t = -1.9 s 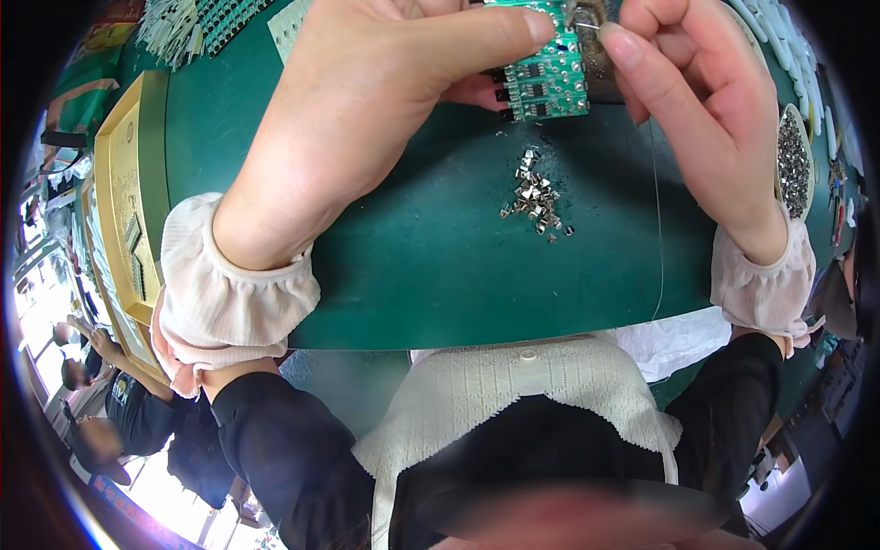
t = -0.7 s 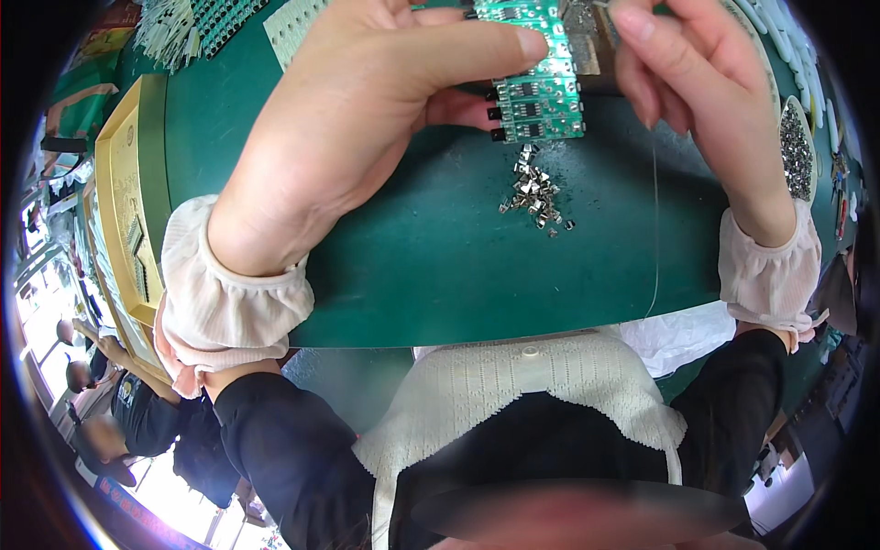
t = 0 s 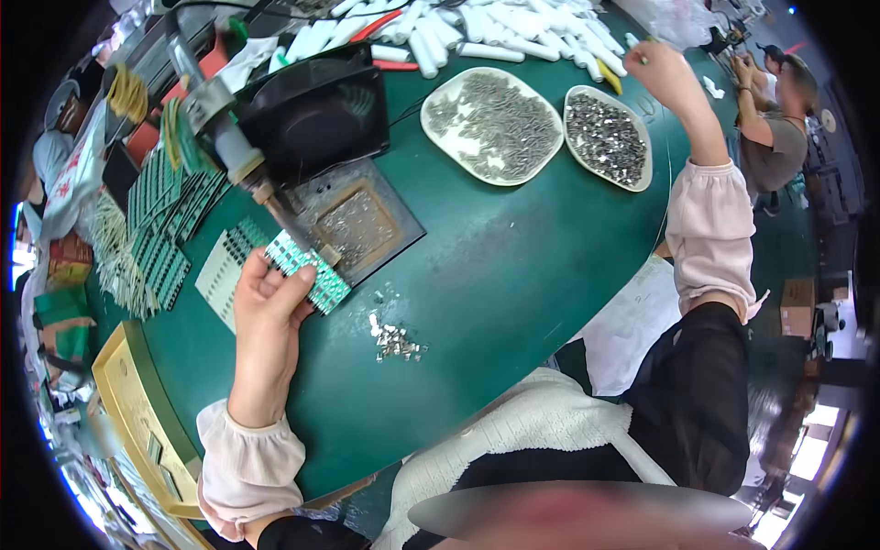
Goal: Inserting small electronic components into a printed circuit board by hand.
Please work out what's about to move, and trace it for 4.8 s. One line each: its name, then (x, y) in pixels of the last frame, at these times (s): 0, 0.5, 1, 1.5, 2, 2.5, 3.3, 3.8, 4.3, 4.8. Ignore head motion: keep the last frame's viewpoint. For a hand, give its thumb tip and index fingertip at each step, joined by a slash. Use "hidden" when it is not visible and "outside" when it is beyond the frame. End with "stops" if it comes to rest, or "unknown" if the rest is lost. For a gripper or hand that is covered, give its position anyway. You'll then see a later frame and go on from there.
green circuit board panel: (308, 272) (305, 259) (250, 239) (254, 241) (268, 244) (298, 257) (357, 285) (350, 285) (359, 284) (345, 281)
thin solder wire: (670, 179) hidden hidden hidden (559, 293) (526, 315) (456, 307) (468, 306) (482, 303) (465, 304)
yellow sponge: (609, 76) (610, 51) (349, 275) (450, 148) hidden hidden hidden hidden hidden hidden
small flat metal jig: (330, 254) (296, 237) (262, 218) (268, 221) (286, 224) hidden hidden hidden (386, 264) (367, 261)
left hand: (308, 267)/(298, 245) (304, 258)/(292, 236) (249, 234)/(238, 226) (252, 236)/(243, 228) (269, 240)/(258, 226) (294, 249)/(294, 232) (355, 284)/(353, 255) (342, 278)/(346, 256) (353, 281)/(348, 249) (341, 274)/(329, 246)
right hand: (627, 61)/(632, 58) (619, 64)/(621, 54) (408, 265)/(331, 270) (484, 147)/(468, 138) (464, 261)/(448, 246) (404, 298)/(394, 290) (397, 269)/(374, 260) (395, 270)/(377, 261) (410, 266)/(376, 249) (405, 255)/(387, 227)

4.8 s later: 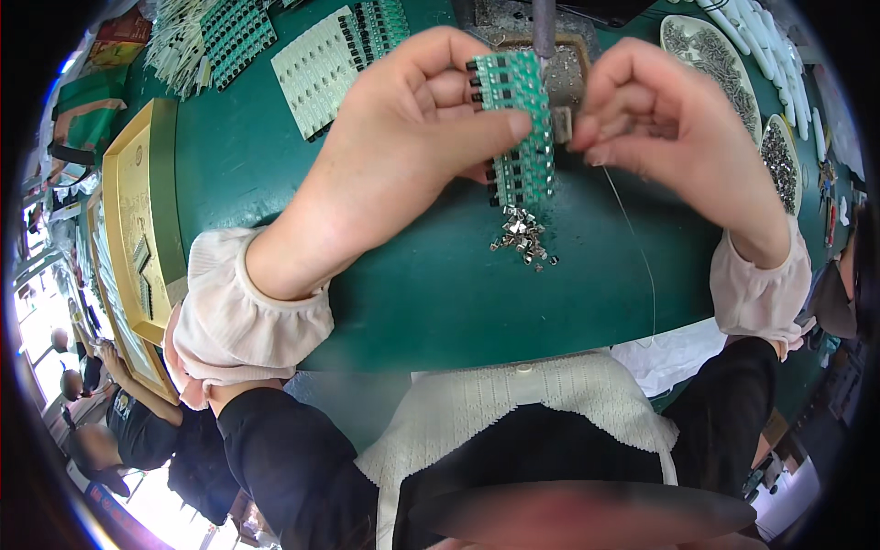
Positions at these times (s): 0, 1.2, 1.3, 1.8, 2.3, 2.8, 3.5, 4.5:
green circuit board panel: (516, 129) (519, 102) (521, 105) (527, 120) (507, 94) (507, 144) (527, 147) (536, 148)
thin solder wire: (637, 241) (647, 241) (650, 243) (662, 243) (654, 288) (621, 243) (641, 240) (653, 243)
small flat metal jig: (561, 124) (560, 66) (563, 67) (572, 99) (562, 117) (547, 141) hidden (582, 136)
left hand: (520, 119)/(515, 77) (501, 79)/(477, 28) (503, 81)/(479, 28) (519, 105)/(495, 55) (494, 69)/(468, 36) (497, 165)/(514, 142) (501, 103)/(510, 86) (531, 132)/(529, 87)
right hand: (597, 145)/(597, 102) (570, 98)/(592, 89) (576, 85)/(597, 82) (617, 116)/(624, 116) (568, 187)/(560, 168) (600, 153)/(577, 123) (574, 136)/(589, 120) (599, 151)/(590, 109)

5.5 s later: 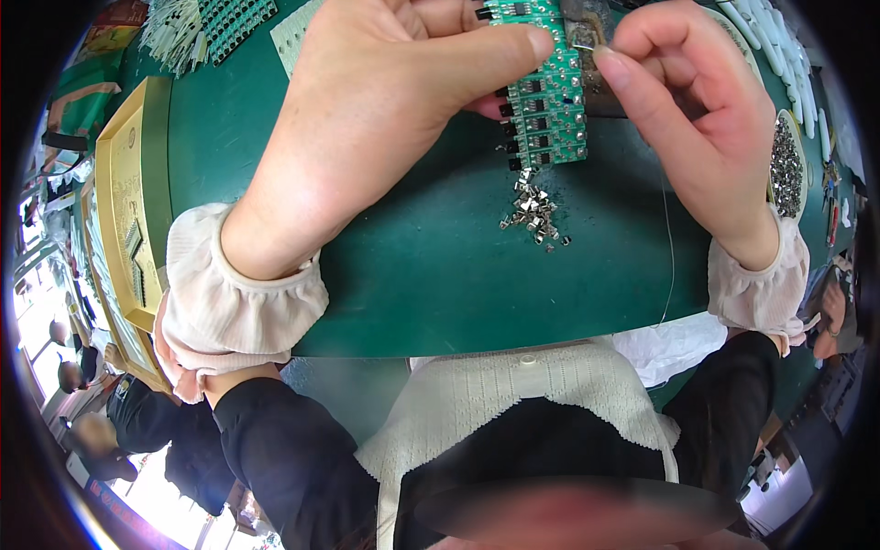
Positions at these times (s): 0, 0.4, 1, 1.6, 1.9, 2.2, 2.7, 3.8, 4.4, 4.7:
green circuit board panel: (542, 82) (544, 85) (541, 95) (511, 63) (514, 82) (521, 116) (536, 126) (524, 141) (535, 146) (535, 136)
thin solder wire: (668, 227) (667, 226) (670, 222) (654, 268) (641, 240) (635, 228) (644, 221) (573, 152) (666, 243) (654, 219)
small flat metal jig: (580, 36) (583, 37) (588, 71) (573, 90) (566, 99) (561, 106) hidden hidden (577, 109) (577, 106)
left hand: (533, 80)/(527, 1) (532, 43)/(498, 2) (529, 77)/(506, 29) (491, 22)/outside (501, 54)/(483, 22) (508, 92)/(497, 65) (537, 96)/(540, 71) (521, 95)/(514, 83) (542, 104)/(508, 75) (542, 96)/(513, 64)
right hand: (602, 74)/(620, 66) (600, 73)/(623, 66) (629, 69)/(643, 70) (558, 169)/(553, 152) (588, 160)/(585, 147) (601, 141)/(593, 121) (599, 122)/(591, 102) (584, 139)/(585, 115) (590, 125)/(589, 87) (592, 129)/(587, 84)

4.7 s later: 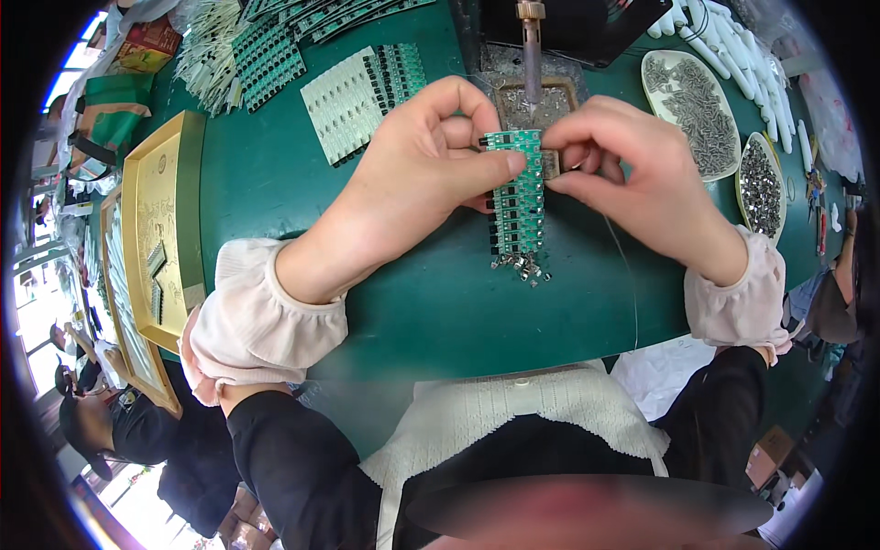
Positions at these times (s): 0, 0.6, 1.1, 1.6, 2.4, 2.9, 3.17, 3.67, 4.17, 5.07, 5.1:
green circuit board panel: (516, 192) (519, 160) (527, 154) (505, 165) (501, 156) (516, 193) (520, 194) (516, 190) (524, 201) (522, 173) (522, 173)
thin solder wire: (622, 253) (641, 257) (637, 256) (632, 256) (630, 294) (604, 256) (618, 256) (627, 258) (628, 261) (642, 252) (641, 251)
small flat metal jig: (551, 164) (551, 132) (555, 111) hidden hidden hidden hidden (554, 160) (559, 161) (552, 116) (551, 116)
left hand: (520, 159)/(497, 133) (520, 121)/(492, 96) (522, 113)/(487, 84) (485, 176)/(463, 129) (499, 119)/(474, 101) (515, 166)/(506, 147) (521, 163)/(510, 145) (515, 148)/(499, 133) (528, 168)/(499, 143) (515, 135)/(496, 85) (514, 133)/(495, 84)
right hand: (567, 182)/(558, 144) (575, 132)/(585, 131) (575, 127)/(584, 123) (573, 143)/(597, 142) (564, 234)/(563, 217) (568, 169)/(559, 157) (568, 168)/(562, 156) (574, 178)/(560, 143) (571, 177)/(560, 143) (581, 138)/(589, 131) (580, 130)/(590, 125)

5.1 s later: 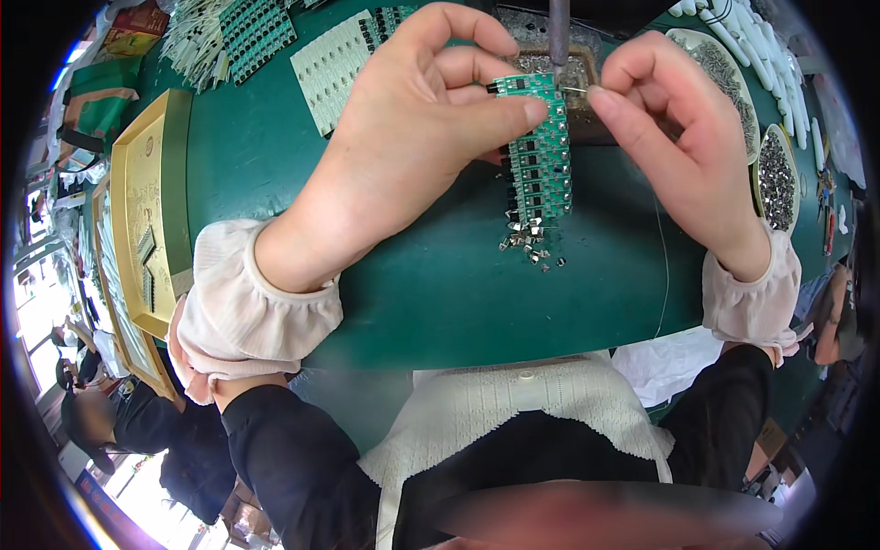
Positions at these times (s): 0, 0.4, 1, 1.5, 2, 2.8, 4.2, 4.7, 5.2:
green circuit board panel: (536, 147) (539, 142) (539, 140) (530, 153) (513, 153) (518, 177) (531, 184) stops
thin solder wire: (663, 241) (657, 244) (653, 241) (570, 234) (640, 289) (617, 239) (636, 240) stops
small flat metal jig: (571, 85) (572, 76) (573, 75) hidden hidden (564, 138) hidden hidden (577, 134)
left hand: (528, 102)/(508, 48) (535, 102)/(497, 45) (534, 95)/(491, 40) (524, 117)/(500, 67) (517, 111)/(518, 79) (525, 133)/(524, 110) (534, 127)/(520, 117) (527, 119)/(518, 114) (528, 129)/(519, 109)
right hand: (601, 104)/(611, 99) (602, 104)/(613, 96) (597, 99)/(609, 95) (596, 270)/(591, 237) (584, 225)/(577, 213) (590, 150)/(581, 133) (584, 141)/(581, 127) (581, 140)/(580, 128) (589, 153)/(577, 111)

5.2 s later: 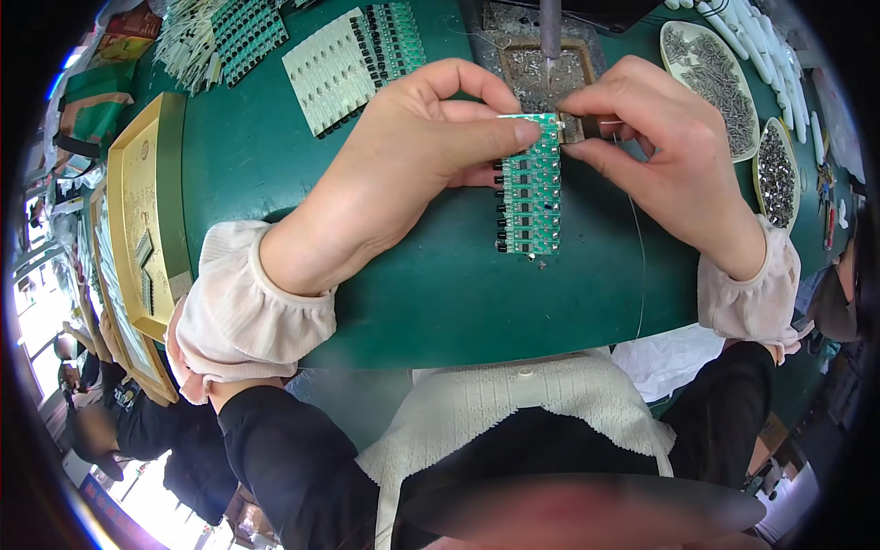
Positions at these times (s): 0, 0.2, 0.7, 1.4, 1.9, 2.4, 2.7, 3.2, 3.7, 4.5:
green circuit board panel: (529, 183) (530, 190) (522, 170) (533, 154) (534, 150) (524, 195) (527, 201) (555, 274) (502, 211) (449, 264)
thin solder wire: (639, 239) (640, 241) (623, 237) (650, 239) (649, 241) (637, 238) (632, 238) (656, 307) (654, 241) (708, 231)
small flat metal jig: (572, 129) (570, 133) (560, 116) (569, 83) (571, 75) (568, 136) (570, 156) (592, 247) (582, 169) (587, 234)
left hand: (522, 125)/(513, 105) (533, 143)/(526, 102) (524, 120)/(508, 67) (522, 101)/(484, 59) (517, 103)/(471, 63) (526, 147)/(465, 117) (526, 182)/(476, 145) (525, 257)/(500, 310) (505, 212)/(542, 212) (433, 261)/(469, 231)
right hand: (585, 148)/(572, 106) (585, 148)/(570, 113) (591, 132)/(584, 97) (596, 100)/(603, 92) (587, 101)/(607, 98) (579, 119)/(585, 113) (579, 170)/(577, 149) (605, 254)/(615, 234) (616, 174)/(617, 162) (679, 81)/(683, 73)

